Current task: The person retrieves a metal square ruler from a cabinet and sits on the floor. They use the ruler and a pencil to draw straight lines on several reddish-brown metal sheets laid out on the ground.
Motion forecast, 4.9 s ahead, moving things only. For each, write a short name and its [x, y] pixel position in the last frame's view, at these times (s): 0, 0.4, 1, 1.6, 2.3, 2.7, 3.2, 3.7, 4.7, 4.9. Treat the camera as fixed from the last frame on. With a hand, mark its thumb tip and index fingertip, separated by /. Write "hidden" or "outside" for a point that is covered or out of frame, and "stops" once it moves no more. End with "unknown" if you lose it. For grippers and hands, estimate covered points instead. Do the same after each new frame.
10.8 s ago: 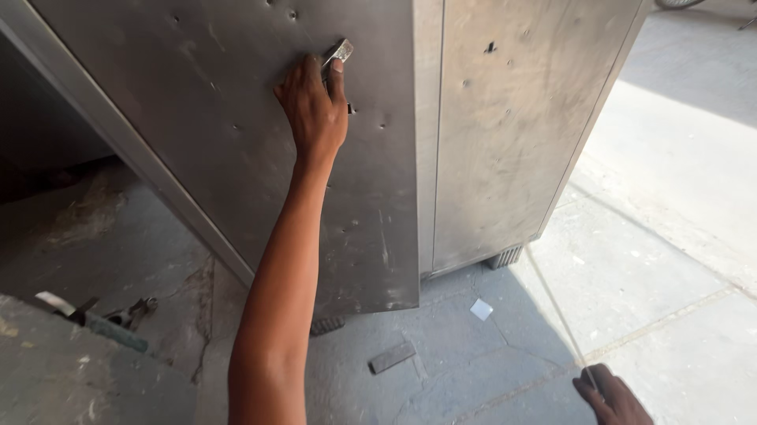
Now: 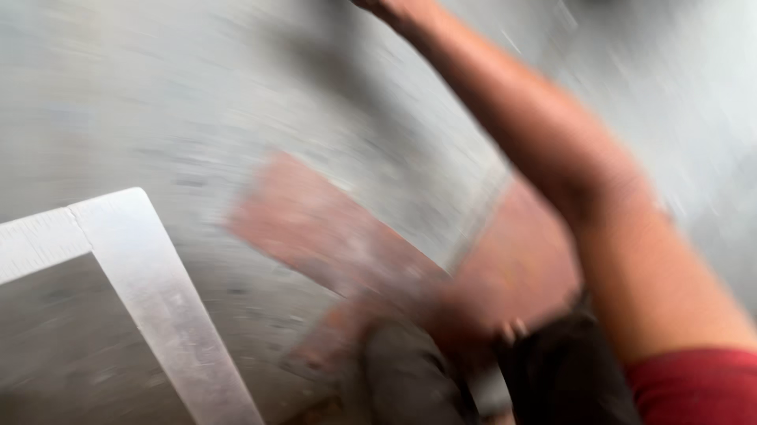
L-shaped metal square ruler: hidden [277, 364] [362, 296] [434, 292] [399, 293] [415, 282] [383, 259] [409, 270] [447, 263] [447, 263]
small yellow pencil-like marking tool: hidden [625, 198] [550, 337] [563, 313] [579, 284] [593, 278] [588, 299] [576, 288] [569, 311] [545, 303]
large notched reddish-brown metal sheet: [526, 260] [526, 260] [526, 260] [526, 260] [522, 266] [537, 260] [549, 280] [533, 285] stops
rectangular reddish-brown metal sheet: hidden hidden [616, 333] [616, 333] [609, 300] [611, 284] [600, 300] stops

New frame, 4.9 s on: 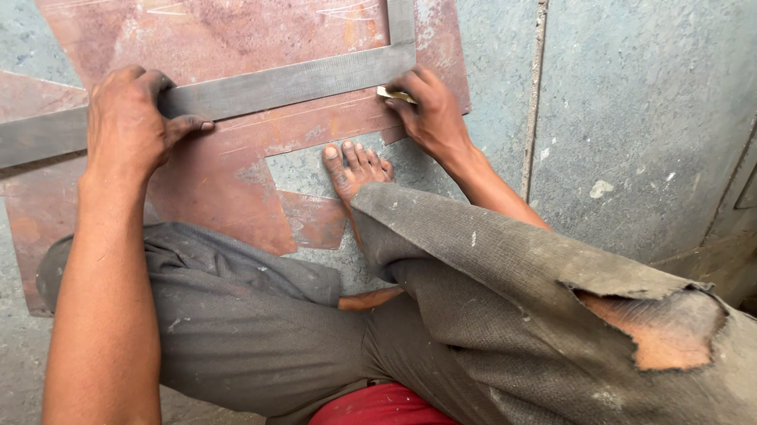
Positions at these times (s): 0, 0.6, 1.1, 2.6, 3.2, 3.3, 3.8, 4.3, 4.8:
L-shaped metal square ruler: [213, 99] [213, 92] [184, 139] [196, 149] [196, 144] [194, 145] [215, 99] [222, 102] [225, 99]
small yellow pencil-like marking tool: [396, 96] [424, 110] [446, 122] hidden hidden [410, 124] [476, 142] [442, 113] [415, 90]
left hand: [208, 127]/[166, 97] [216, 121]/[172, 85] [156, 134]/[114, 138] [182, 139]/[142, 147] [185, 135]/[144, 138] [182, 133]/[146, 134] [230, 125]/[187, 94] [235, 126]/[194, 96] [232, 127]/[195, 95]
right hand: [392, 100]/[393, 91] [397, 104]/[399, 110] [429, 117]/[430, 106] [393, 128]/[383, 104] [403, 158]/[391, 131] [423, 143]/[416, 114] [462, 134]/[471, 131] [432, 110]/[434, 104] [407, 95]/[411, 84]

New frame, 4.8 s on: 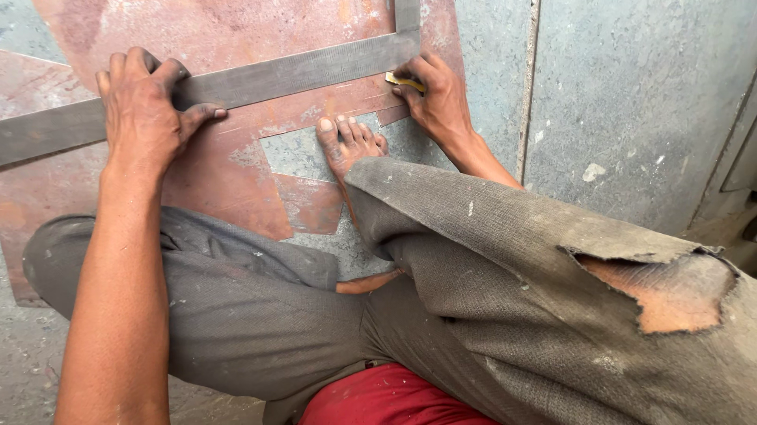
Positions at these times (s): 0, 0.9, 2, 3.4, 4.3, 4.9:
L-shaped metal square ruler: [213, 90] [181, 117] [193, 131] [204, 121] [210, 118] [163, 94]
small yellow pencil-like marking tool: [405, 81] [432, 123] outside [424, 37] outside [473, 111]
left hand: [221, 119]/[182, 85] [171, 105]/[124, 111] [186, 111]/[147, 122] [202, 105]/[158, 114] [208, 97]/[164, 103] [162, 118]/[106, 96]
right hand: [396, 86]/[400, 75] [432, 112]/[433, 96] [417, 3]/outside [432, 59]/[436, 26] [411, 6]/outside [455, 113]/[455, 109]

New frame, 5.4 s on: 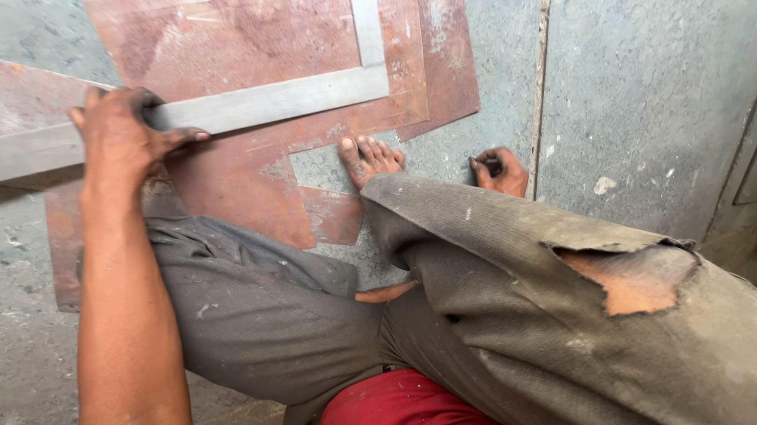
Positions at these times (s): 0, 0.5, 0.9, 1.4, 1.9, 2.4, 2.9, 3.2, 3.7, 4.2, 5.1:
L-shaped metal square ruler: [201, 114] [208, 122] [202, 129] [198, 132] [194, 129] [198, 128] [194, 128] [202, 127] [74, 182] [124, 190] [174, 184]
small yellow pencil-like marking tool: [485, 165] [405, 149] [326, 132] [335, 128] [312, 135] [316, 146] [287, 133] [310, 168] [432, 105] [465, 55] [379, 63]
left hand: [197, 145]/[159, 118] [198, 154]/[153, 123] [209, 154]/[164, 125] [211, 155]/[166, 128] [215, 146]/[170, 117] [216, 144]/[169, 113] [220, 146]/[172, 115] [217, 145]/[172, 112] [28, 198]/outside [102, 184]/[78, 193] [163, 175]/[138, 186]

